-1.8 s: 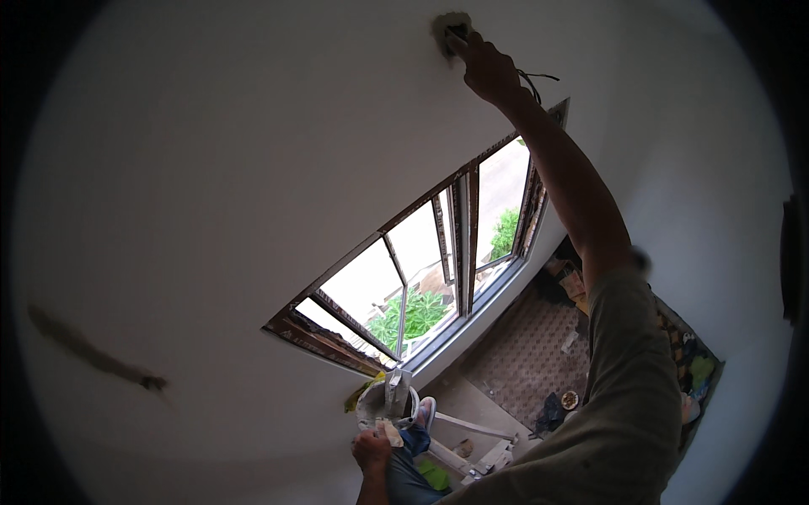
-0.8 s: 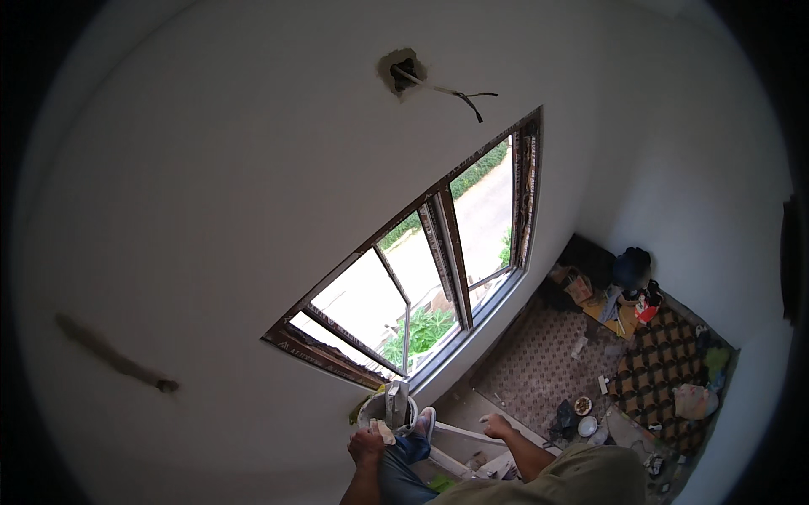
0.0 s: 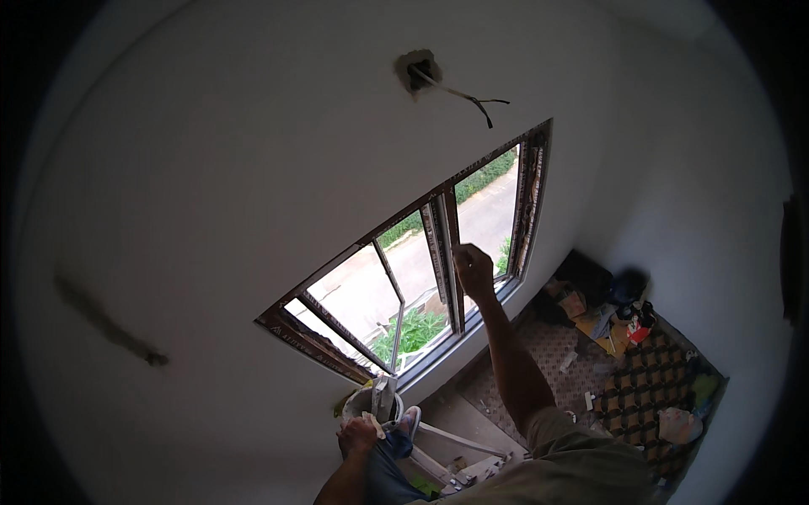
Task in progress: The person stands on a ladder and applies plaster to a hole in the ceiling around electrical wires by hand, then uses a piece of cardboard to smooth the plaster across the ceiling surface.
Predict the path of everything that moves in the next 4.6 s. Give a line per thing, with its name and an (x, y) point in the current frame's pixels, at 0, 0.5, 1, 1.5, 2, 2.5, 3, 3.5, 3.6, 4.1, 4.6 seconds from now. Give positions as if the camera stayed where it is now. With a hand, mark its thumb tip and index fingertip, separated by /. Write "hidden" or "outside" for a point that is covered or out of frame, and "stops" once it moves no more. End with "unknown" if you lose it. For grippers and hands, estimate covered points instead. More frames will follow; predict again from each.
right hand: (452, 259)/(451, 258) (425, 76)/(432, 75) (420, 68)/(426, 74) (419, 69)/(425, 75) (424, 71)/(422, 77) (430, 74)/(439, 77) (427, 73)/(441, 78) (430, 79)/(419, 63) (431, 80)/(420, 65) (456, 68)/(458, 65) (446, 65)/(452, 62)

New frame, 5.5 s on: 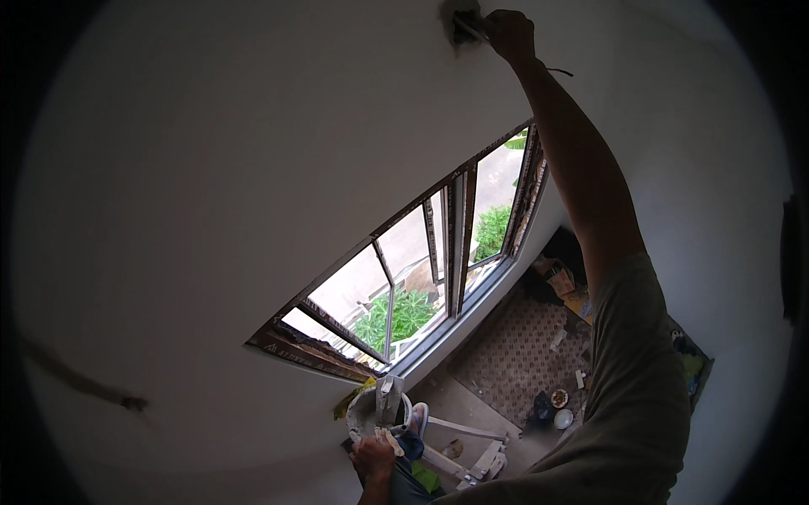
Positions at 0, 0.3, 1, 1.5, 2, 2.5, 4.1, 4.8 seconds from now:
piece of brown cardboard: (391, 442) (391, 442) (391, 441) (387, 437) (394, 434) (478, 463) (459, 422) (510, 57)
left hand: (383, 433)/(376, 443) (384, 433)/(376, 442) (384, 432)/(377, 442) (383, 428)/(373, 437) (395, 430)/(386, 435) (473, 455)/(472, 463) (452, 424)/(457, 428) (324, 485)/(318, 486)
right hand: (482, 23)/(481, 21) (482, 24)/(477, 20) (511, 27)/(508, 19) (498, 396)/(496, 399) (518, 452)/(514, 446) (531, 471)/(533, 468) (475, 420)/(462, 417) (507, 73)/(513, 59)

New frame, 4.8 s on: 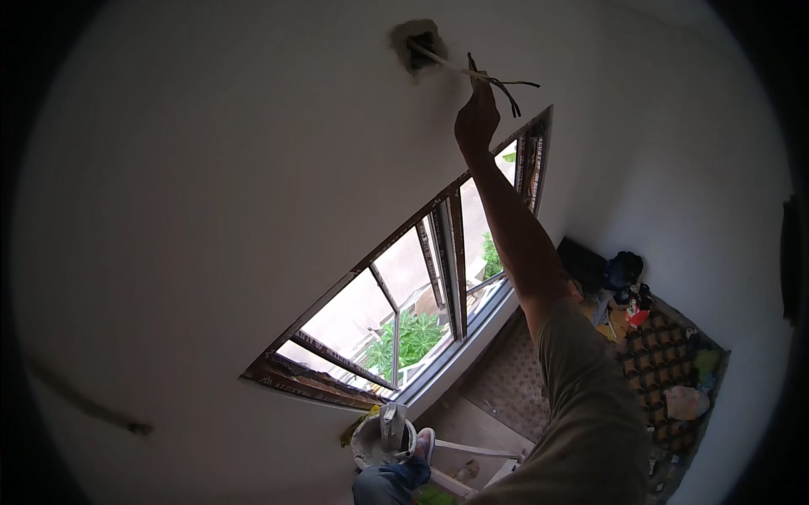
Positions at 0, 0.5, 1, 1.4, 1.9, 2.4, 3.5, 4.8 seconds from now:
piece of brown cardboard: (475, 73) (439, 37) (444, 51) (444, 58) (444, 58) (448, 31) (449, 35) (454, 87)
left hand: outside (373, 475)/(356, 477) (379, 473)/(359, 474) (381, 474)/(358, 475) (381, 477)/(356, 477) (383, 481)/(353, 479) (384, 478)/(357, 477) (381, 477)/(360, 477)
right hand: (474, 90)/(479, 75) (448, 66)/(439, 37) (449, 85)/(444, 57) (452, 86)/(446, 56) (449, 80)/(444, 51) (453, 66)/(450, 36) (455, 65)/(450, 36) (456, 112)/(458, 76)

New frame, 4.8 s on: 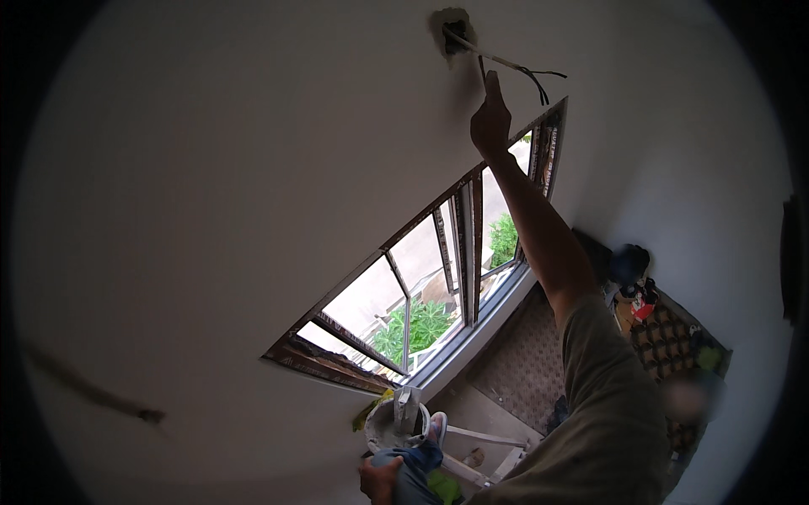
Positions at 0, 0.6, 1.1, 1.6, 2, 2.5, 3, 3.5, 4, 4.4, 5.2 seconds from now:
piece of brown cardboard: (483, 76) outside outside (399, 11) (457, 1) outside (468, 39) (494, 77) (471, 42) (417, 9) (474, 26)
right hand: (484, 99)/(488, 65) (477, 15)/outside (436, 28)/(437, 2) (405, 36)/(419, 13) (430, 24)/(444, 3) (441, 18)/outside (461, 80)/(460, 37) (483, 99)/(492, 68) (466, 65)/(469, 30) (417, 40)/(417, 12) (465, 36)/(459, 13)

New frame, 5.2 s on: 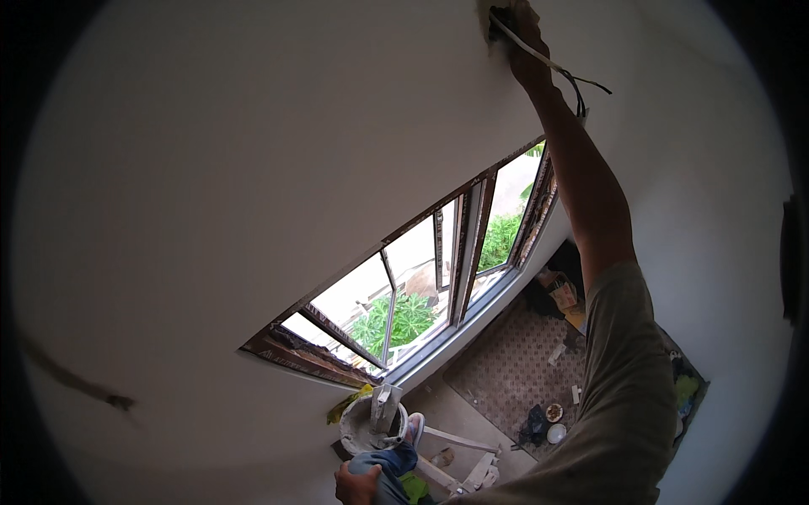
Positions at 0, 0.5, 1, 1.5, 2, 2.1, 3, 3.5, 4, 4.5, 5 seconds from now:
piece of brown cardboard: (523, 18) (505, 60) (526, 36) (457, 252) (523, 485) (509, 481) (535, 480) (449, 348) (215, 396) (150, 422) (128, 402)
white plaster bucket with trowels: (373, 423) (373, 423) (373, 423) (373, 423) (373, 423) (374, 424) (342, 462) (349, 472) (461, 421) (466, 402) (446, 410)
left hand: (376, 468)/(353, 467) (378, 467)/(349, 464) (380, 469)/(351, 465) (382, 466)/(352, 462) (367, 459)/(370, 473) (364, 447)/(370, 457) (356, 474)/(357, 475) (360, 483)/(365, 481) (439, 426)/(440, 420) (445, 412)/(446, 407) (433, 412)/(427, 408)
right hand: (511, 26)/(509, 2) (509, 94)/(513, 58) (509, 64)/(518, 39) (475, 267)/(460, 249) (522, 482)/(520, 479) (513, 483)/(507, 478) (529, 477)/(533, 481) (456, 367)/(453, 338) (220, 405)/(214, 383) (164, 427)/(155, 432) (148, 398)/(128, 402)

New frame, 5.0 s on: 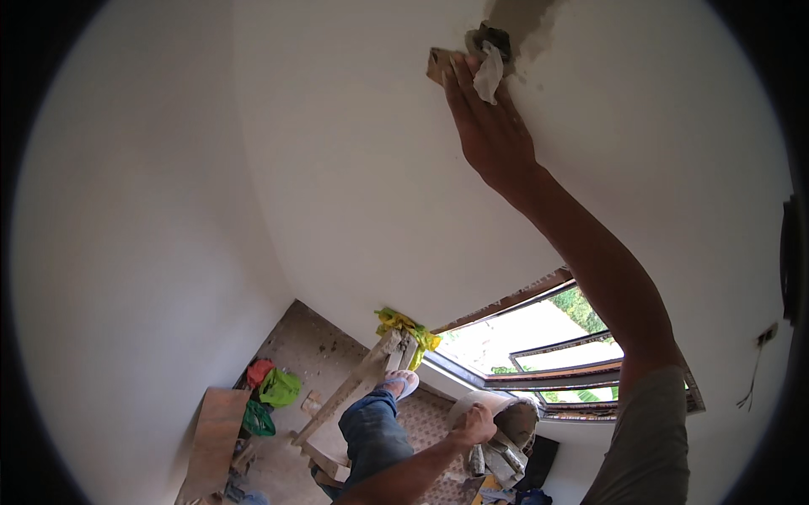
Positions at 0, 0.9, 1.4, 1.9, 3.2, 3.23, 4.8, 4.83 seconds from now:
piece of brown cardboard: (451, 69) (478, 94) (492, 13) outside outside outside hidden hidden
white plaster bucket with trowels: (494, 432) (497, 431) (490, 412) (497, 403) (502, 411) (504, 416) (461, 470) (463, 473)
left hand: (486, 422)/(479, 414) (486, 422)/(481, 419) (484, 403)/(480, 391) (492, 392)/(490, 382) (494, 396)/(502, 380) (496, 401)/(504, 384) (415, 451)/(409, 447) (415, 454)/(409, 449)
right hand: (468, 105)/(456, 70) (502, 132)/(485, 99) (543, 46)/(509, 5) (589, 5)/outside (626, 3)/outside unknown

